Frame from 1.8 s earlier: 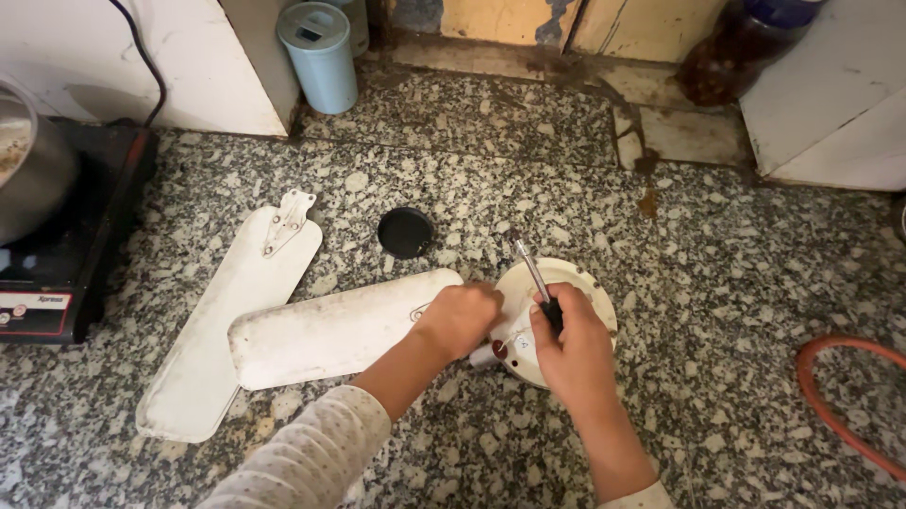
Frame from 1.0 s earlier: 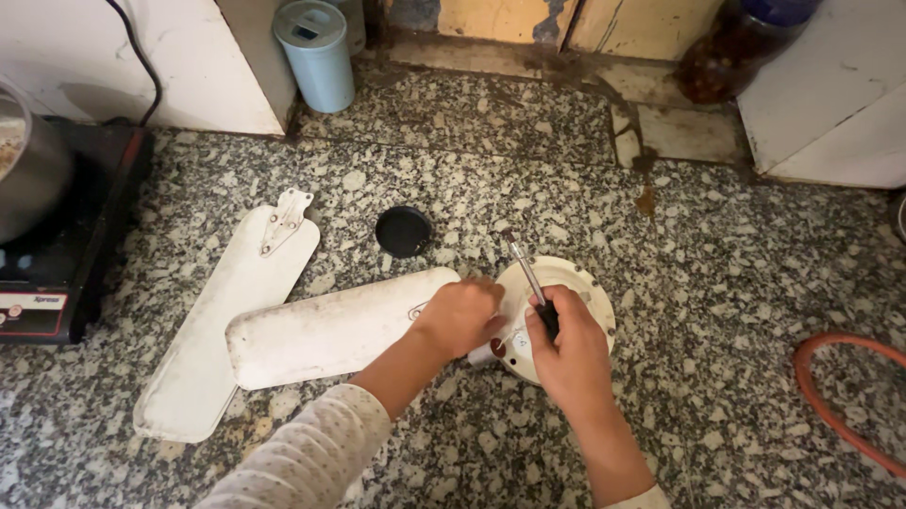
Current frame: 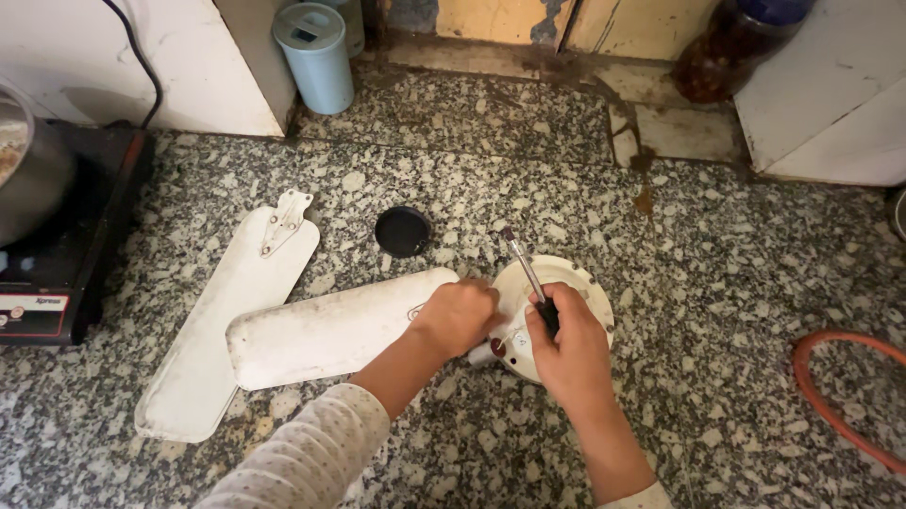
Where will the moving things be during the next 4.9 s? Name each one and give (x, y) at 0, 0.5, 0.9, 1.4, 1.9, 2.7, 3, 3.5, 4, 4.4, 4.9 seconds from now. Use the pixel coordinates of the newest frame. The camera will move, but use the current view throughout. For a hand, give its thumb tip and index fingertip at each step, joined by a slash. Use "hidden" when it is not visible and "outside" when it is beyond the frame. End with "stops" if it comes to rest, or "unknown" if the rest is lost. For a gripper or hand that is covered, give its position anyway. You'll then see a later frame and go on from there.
black-handled screwdriver: (538, 291) (539, 291) (539, 295) (540, 296) (538, 298) (540, 299) (538, 298) (536, 300) (538, 299) (536, 302) (495, 295)
white fan blade: (350, 328) (351, 327) (352, 327) (351, 328) (350, 328) (349, 329) (350, 328) (349, 327) (351, 328) (351, 330) (312, 350)
round white fan motor housing: (551, 320) (551, 320) (551, 320) (552, 319) (552, 320) (554, 322) (554, 321) (553, 319) (553, 317) (553, 314) (541, 302)
left hand: (490, 321)/(485, 313) (485, 326)/(493, 310) (485, 319)/(493, 305) (493, 328)/(506, 312) (487, 319)/(487, 310) (493, 315)/(487, 308) (496, 326)/(497, 306) (494, 316)/(484, 308) (473, 274)/(468, 272) (440, 267)/(424, 261) (351, 242)/(337, 240)
right hand: (529, 310)/(540, 297) (530, 311)/(539, 299) (530, 313)/(540, 300) (529, 314)/(539, 302) (529, 318)/(540, 304) (528, 317)/(539, 304) (528, 316)/(538, 303) (526, 315)/(537, 304) (527, 315)/(538, 302) (524, 318)/(536, 307) (485, 314)/(495, 303)

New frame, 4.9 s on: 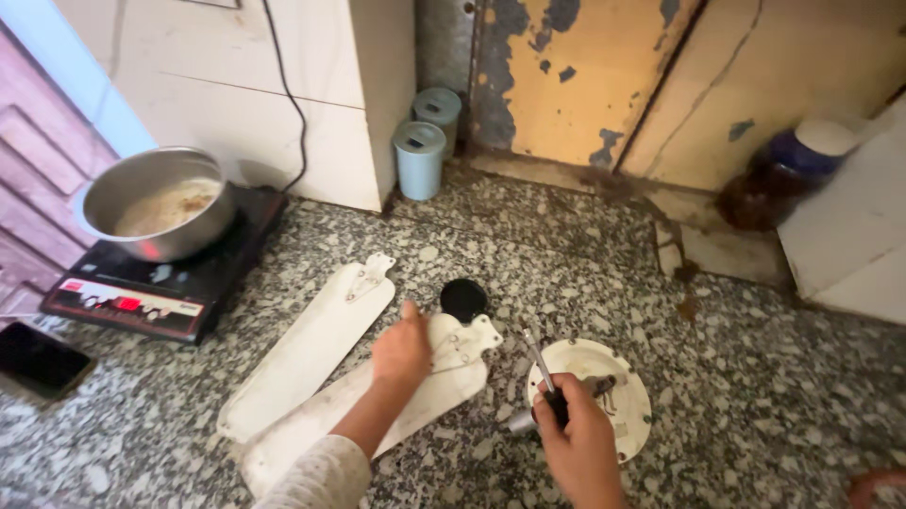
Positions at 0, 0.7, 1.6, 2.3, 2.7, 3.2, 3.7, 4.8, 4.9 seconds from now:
black-handled screwdriver: (549, 383) (484, 406) (602, 384) (610, 392) (603, 399) (585, 382) (576, 376) (558, 364) (559, 365)
white fan blade: (374, 410) (325, 360) (313, 363) stops
left hand: (423, 318)/(411, 315) (327, 283)/(319, 286) (529, 381)/(539, 368) (537, 385)/(546, 375) (538, 386)/(545, 374) (540, 387)/(544, 379) (540, 389)/(544, 378) (555, 388)/(553, 358) (561, 385)/(558, 364)
right hand: (539, 400)/(548, 391) (479, 418)/(485, 412) (586, 398)/(591, 394) (595, 404)/(598, 398) (598, 415)/(608, 390) (605, 408)/(592, 382) (613, 402)/(586, 378) (584, 368)/(563, 347) (577, 370)/(561, 344)

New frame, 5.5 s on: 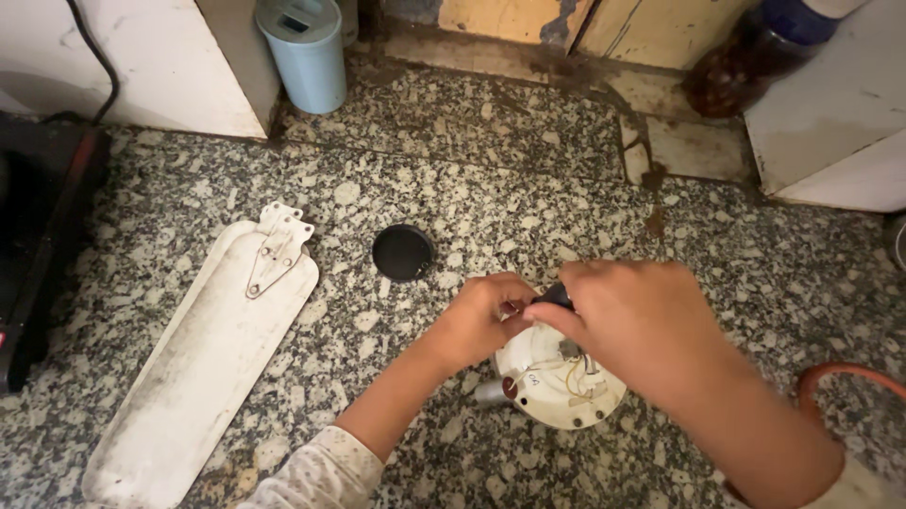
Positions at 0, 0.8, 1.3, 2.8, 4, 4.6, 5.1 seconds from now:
black-handled screwdriver: (546, 300) (551, 291) (554, 281) (552, 285) (542, 287) (555, 287) (556, 273)
left hand: (530, 322)/(535, 306) (536, 319)/(541, 305) (545, 320)/(549, 293) (545, 305)/(542, 285) (541, 310)/(541, 279) (552, 312)/(554, 280) (557, 304)/(559, 271)
right hand: (547, 328)/(587, 306) (546, 314)/(575, 289) (551, 305)/(587, 282) (538, 302)/(539, 263) (539, 303)/(532, 257) (551, 308)/(549, 276) (559, 301)/(586, 274)

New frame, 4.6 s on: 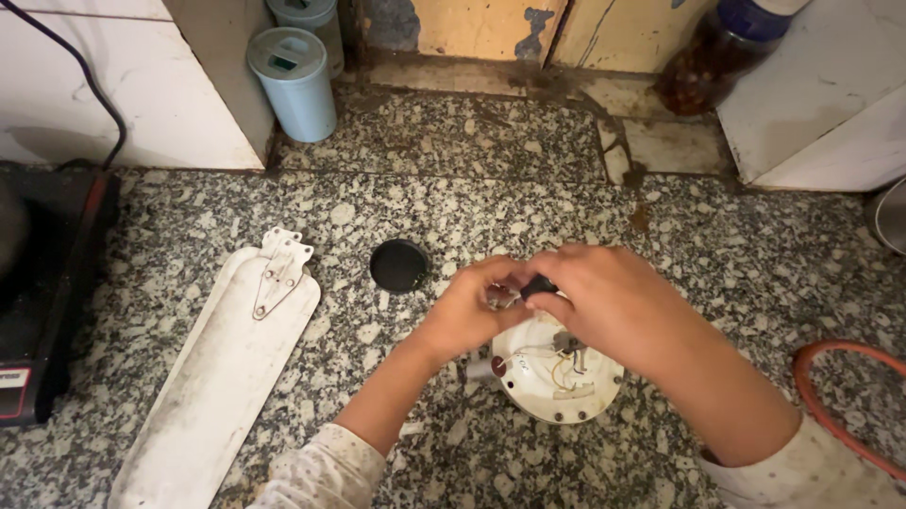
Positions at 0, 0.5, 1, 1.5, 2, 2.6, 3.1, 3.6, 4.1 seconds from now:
black-handled screwdriver: (532, 287) (535, 274) (532, 290) (537, 279) (537, 278) (545, 269) (545, 271) (545, 273) (528, 279)
right hand: (530, 306)/(527, 277) (540, 300)/(564, 273) (532, 286)/(545, 249) (530, 294)/(527, 263) (531, 292)/(524, 261) (532, 289)/(553, 267) (534, 291)/(563, 276) (525, 296)/(544, 263) (529, 298)/(520, 260)

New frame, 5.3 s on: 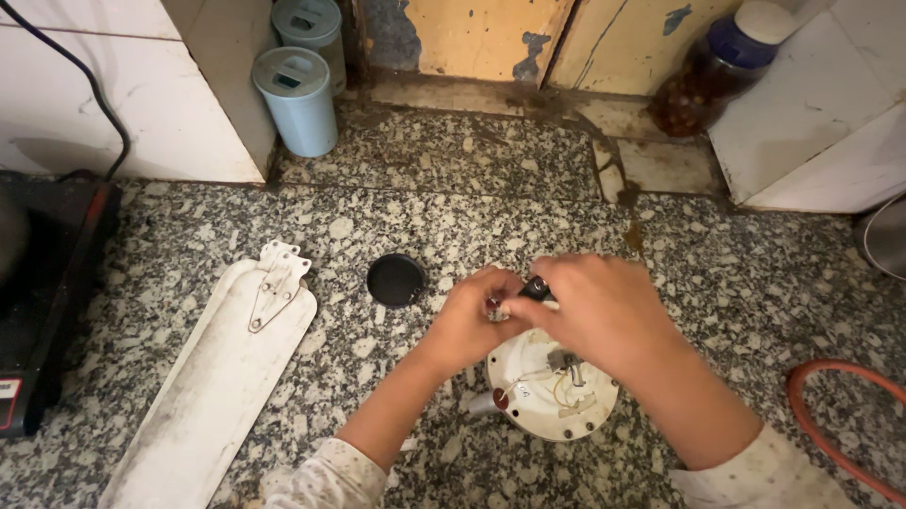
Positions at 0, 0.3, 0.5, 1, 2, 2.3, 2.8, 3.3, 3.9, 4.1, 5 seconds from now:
right hand: (523, 316)/(534, 291) (525, 317)/(536, 290) (518, 318)/(514, 281) (517, 311)/(508, 272) (521, 317)/(525, 286) (516, 317)/(516, 278) (522, 314)/(520, 286) (523, 320)/(545, 297) (517, 318)/(526, 285) (523, 319)/(544, 297) (522, 312)/(561, 298)

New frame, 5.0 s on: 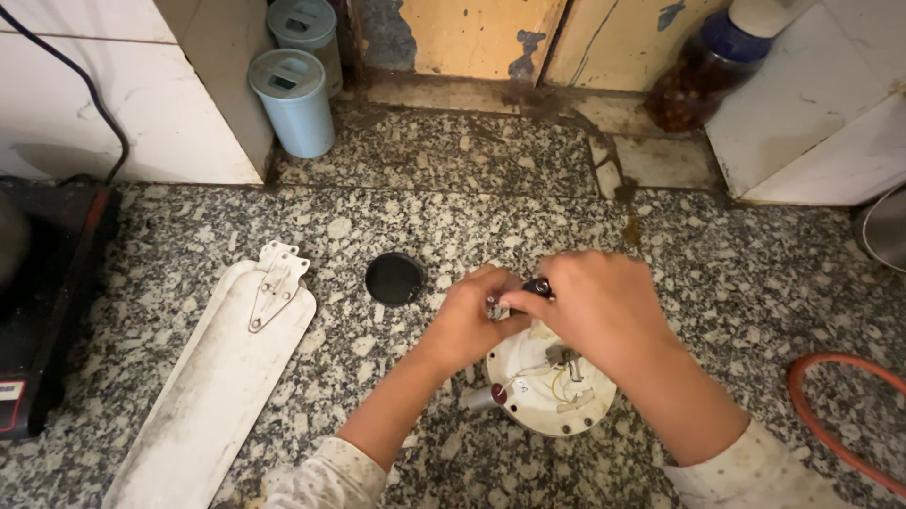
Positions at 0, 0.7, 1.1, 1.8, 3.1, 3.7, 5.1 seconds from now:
black-handled screwdriver: (532, 288) (520, 293) (518, 295) (530, 298) (533, 297) (521, 300) (510, 321)
left hand: (525, 324)/(521, 295) (521, 322)/(519, 288) (523, 321)/(523, 291) (522, 329)/(516, 302) (521, 330)/(520, 304) (520, 327)/(519, 300) (506, 352)/(493, 349)
right hand: (518, 308)/(557, 293) (516, 306)/(525, 280) (516, 310)/(518, 278) (524, 321)/(541, 293) (516, 318)/(559, 309) (520, 311)/(522, 280) (547, 329)/(533, 312)

